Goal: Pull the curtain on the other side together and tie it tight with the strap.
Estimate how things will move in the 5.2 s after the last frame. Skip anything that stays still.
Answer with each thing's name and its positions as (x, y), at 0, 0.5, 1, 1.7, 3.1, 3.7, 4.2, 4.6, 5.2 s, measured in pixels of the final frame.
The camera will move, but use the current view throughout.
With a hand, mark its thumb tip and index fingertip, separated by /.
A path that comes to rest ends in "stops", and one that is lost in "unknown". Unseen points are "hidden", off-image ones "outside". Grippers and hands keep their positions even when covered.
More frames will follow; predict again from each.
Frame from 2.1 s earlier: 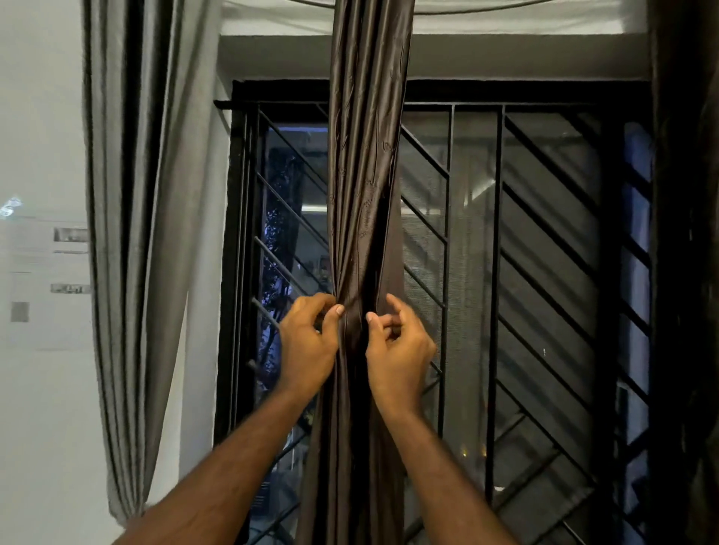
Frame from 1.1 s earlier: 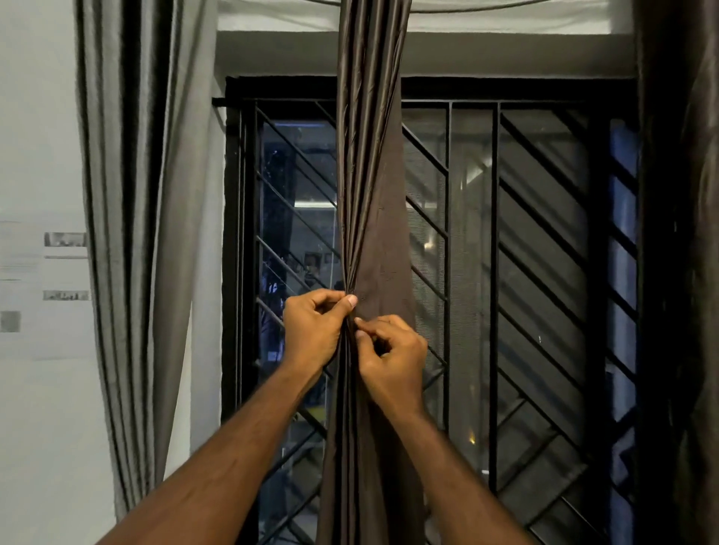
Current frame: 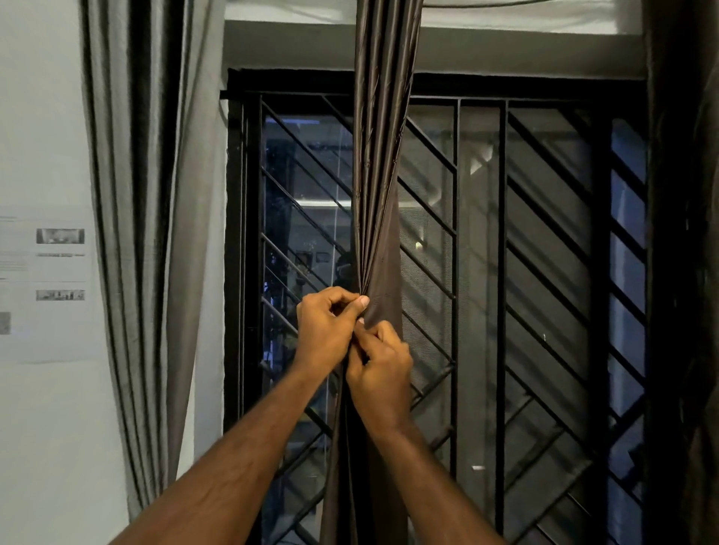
dark brown curtain: (376, 270) (371, 272) (381, 272) (383, 270) (372, 268) (366, 266) (356, 267) (370, 267) (364, 269)
brown strap with white tab: hidden hidden hidden hidden (425, 379) (424, 371) (409, 373) (398, 377) (390, 374)
left hand: (365, 299)/(365, 305) (359, 300)/(354, 303) (363, 300)/(359, 302) (380, 305)/(374, 311) (355, 306)/(360, 310) (348, 303)/(346, 310) (343, 303)/(338, 308) (369, 311)/(365, 310) (367, 306)/(329, 315)
right hand: (355, 337)/(349, 326) (396, 313)/(415, 297) (403, 323)/(408, 309) (372, 342)/(362, 338) (365, 331)/(357, 321) (359, 346)/(347, 334) (366, 324)/(370, 311) (372, 315)/(368, 310) (359, 315)/(351, 301)

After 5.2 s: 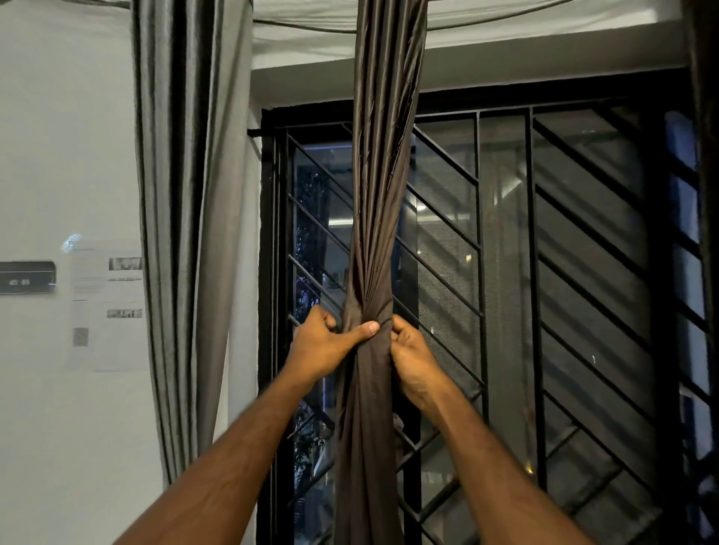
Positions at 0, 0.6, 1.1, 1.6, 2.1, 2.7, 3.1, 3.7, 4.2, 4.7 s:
dark brown curtain: (372, 287) (384, 287) (383, 290) (388, 300) (407, 291) (399, 281) (394, 292) stops
brown strap with white tab: (399, 393) (420, 358) (379, 343) (378, 345) (412, 330) (400, 313) (392, 337) (395, 335) (386, 321) (389, 321)
left hand: (374, 324)/(339, 332) (387, 317)/(382, 325) (380, 333)/(389, 334) (372, 345)/(375, 362) (410, 333)/(404, 346) (398, 314)/(394, 342) (398, 342)/(385, 340) (392, 326)/(391, 336) (381, 301)/(392, 314) (363, 278)/(374, 287)
right hand: (368, 332)/(360, 318) (401, 326)/(398, 334) (385, 325)/(370, 327) (378, 332)/(369, 345) (418, 327)/(419, 314) (406, 335)/(403, 299) (398, 348)/(399, 355) (384, 345)/(399, 361) (387, 328)/(399, 357) (395, 349)/(410, 388)

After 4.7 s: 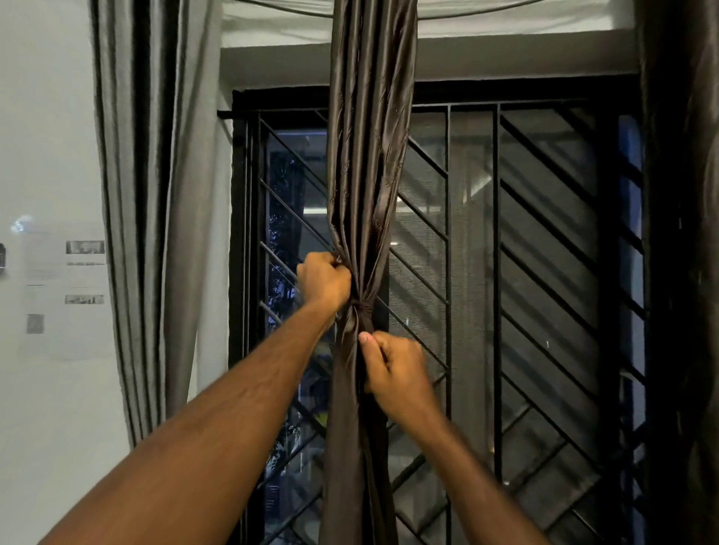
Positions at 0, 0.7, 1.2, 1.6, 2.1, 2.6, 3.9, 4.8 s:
dark brown curtain: (363, 275) (479, 130) stops
brown strap with white tab: (359, 308) (372, 308) (395, 299) stops
dark brown curtain: (683, 270) (683, 270) (683, 270) (683, 270) (683, 270) outside outside outside
left hand: (335, 266)/(345, 274) (336, 267)/(345, 299) (466, 329)/(442, 358) (563, 322)/(533, 349) (688, 155)/(660, 186) outside/(709, 84) (601, 80)/(594, 102) (635, 90)/(639, 107)
right hand: (364, 333)/(376, 369) (380, 345)/(391, 376) (483, 378)/(497, 391) (607, 349)/(624, 362) outside outside (605, 43)/(599, 68) outside

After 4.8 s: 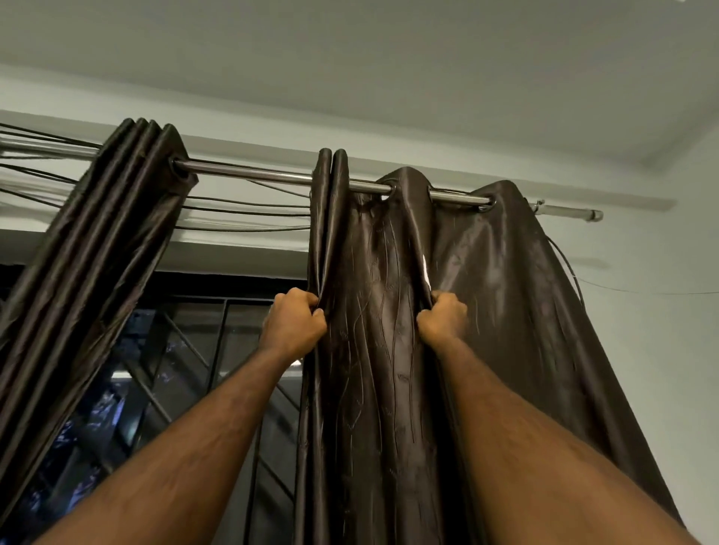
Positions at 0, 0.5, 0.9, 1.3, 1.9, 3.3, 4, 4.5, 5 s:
dark brown curtain: (433, 360) (351, 363) (372, 364) (299, 353) (251, 433) outside outside outside outside
left hand: (317, 309)/(321, 325) (308, 313)/(300, 331) (313, 322)/(319, 321) (283, 321)/(279, 334) (249, 366)/(248, 360) outside outside outside outside
right hand: (426, 314)/(426, 301) (306, 302)/(290, 304) (391, 289)/(429, 263) (301, 264)/(296, 262) (248, 386)/(258, 334) outside outside outside outside

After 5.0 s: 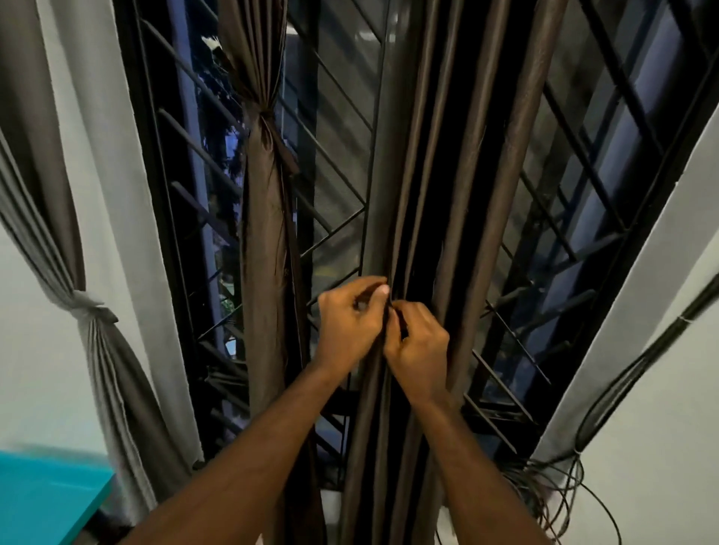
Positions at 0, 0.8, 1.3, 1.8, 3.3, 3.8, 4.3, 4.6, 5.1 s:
dark brown curtain: (433, 258) (412, 260) (408, 254) (417, 243) (402, 236) (399, 233) (392, 247) (398, 245) (389, 239)
left hand: (383, 287)/(384, 279) (365, 272)/(365, 284) (350, 279)/(346, 290) (362, 284)/(363, 293) (369, 287)/(367, 299) (374, 286)/(366, 300) (356, 278)/(350, 296) (355, 278)/(351, 295) (360, 281)/(359, 295)
right hand: (396, 310)/(393, 307) (366, 317)/(362, 317) (403, 312)/(435, 296) (372, 317)/(368, 312) (381, 325)/(376, 326) (365, 322)/(360, 322) (422, 281)/(442, 267) (428, 277)/(430, 268) (405, 301)/(410, 289)

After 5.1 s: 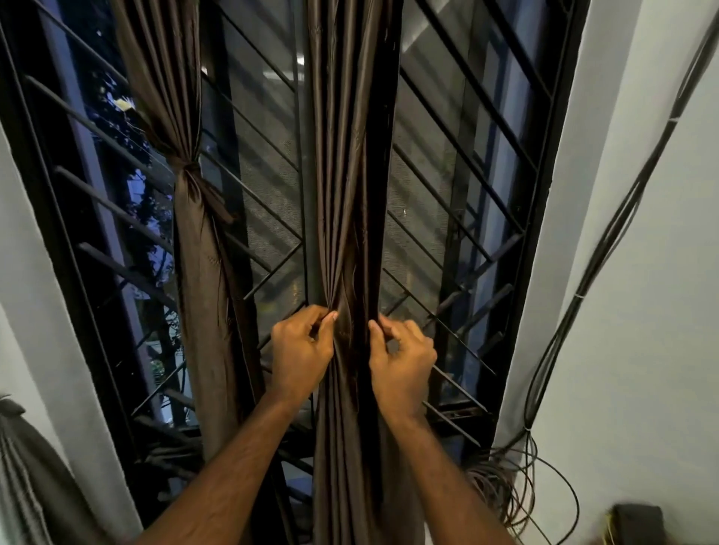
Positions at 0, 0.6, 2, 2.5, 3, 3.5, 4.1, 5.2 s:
dark brown curtain: (351, 270) (359, 263) (344, 267) (340, 268) (336, 264) (337, 263) (323, 264) (324, 264)
left hand: (330, 312)/(331, 325) (344, 315)/(347, 329) (322, 313)/(318, 331) (336, 311)/(331, 329) (321, 311)/(316, 329) (331, 311)/(328, 328) (311, 315)/(319, 317) (324, 317)/(315, 329)
right hand: (374, 323)/(377, 312) (356, 332)/(349, 322) (373, 313)/(373, 309) (340, 339)/(334, 344) (357, 322)/(361, 305) (339, 346)/(336, 332) (346, 337)/(342, 314) (322, 348)/(312, 344)

